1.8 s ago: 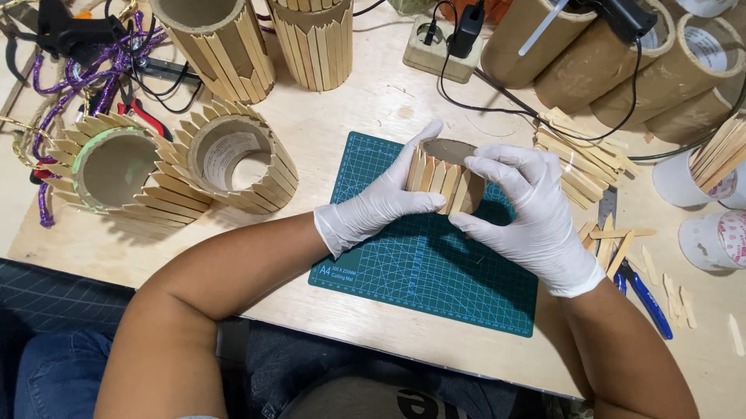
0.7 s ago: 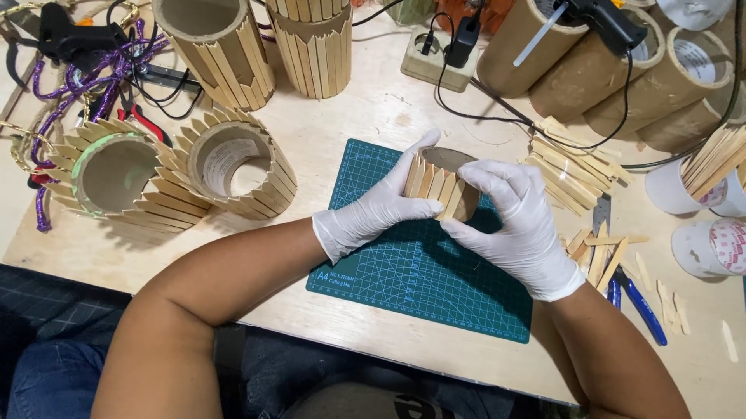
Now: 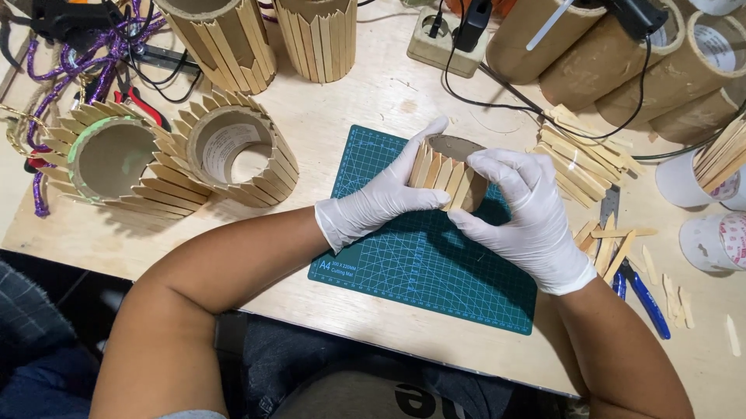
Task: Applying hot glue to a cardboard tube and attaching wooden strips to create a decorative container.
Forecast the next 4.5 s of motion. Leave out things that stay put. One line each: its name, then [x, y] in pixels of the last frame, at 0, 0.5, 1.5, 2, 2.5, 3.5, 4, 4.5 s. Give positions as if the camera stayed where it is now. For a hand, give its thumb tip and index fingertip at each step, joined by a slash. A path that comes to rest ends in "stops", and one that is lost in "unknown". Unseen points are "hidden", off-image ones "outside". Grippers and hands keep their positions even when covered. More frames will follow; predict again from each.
black hot glue gun: [634, 14] [634, 14] [634, 14] [634, 14] [634, 14] [626, 17] [618, 155] [542, 248]
left hand: [451, 205]/[442, 122] [451, 206]/[443, 120] [452, 204]/[442, 119] [453, 202]/[429, 108] [452, 206]/[431, 113] [446, 190]/[430, 112] [451, 187]/[433, 110] [459, 198]/[438, 109]
right hand: [449, 210]/[472, 158] [449, 211]/[470, 159] [449, 212]/[471, 157] [451, 212]/[481, 158] [445, 216]/[466, 158] [611, 0]/[607, 2] [583, 213]/[590, 168] [504, 257]/[521, 231]

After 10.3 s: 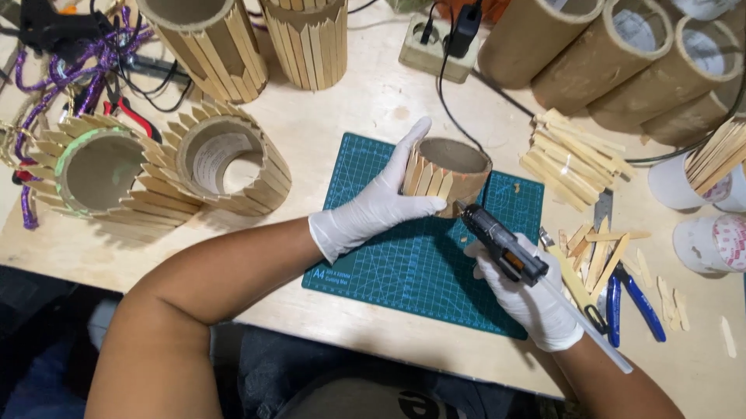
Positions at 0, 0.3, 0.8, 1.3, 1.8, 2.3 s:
right hand: [468, 255]/[471, 250] [470, 253]/[475, 241] [464, 271]/[475, 255] [465, 266]/[478, 253] [467, 258]/[478, 250] [469, 254]/[477, 248]

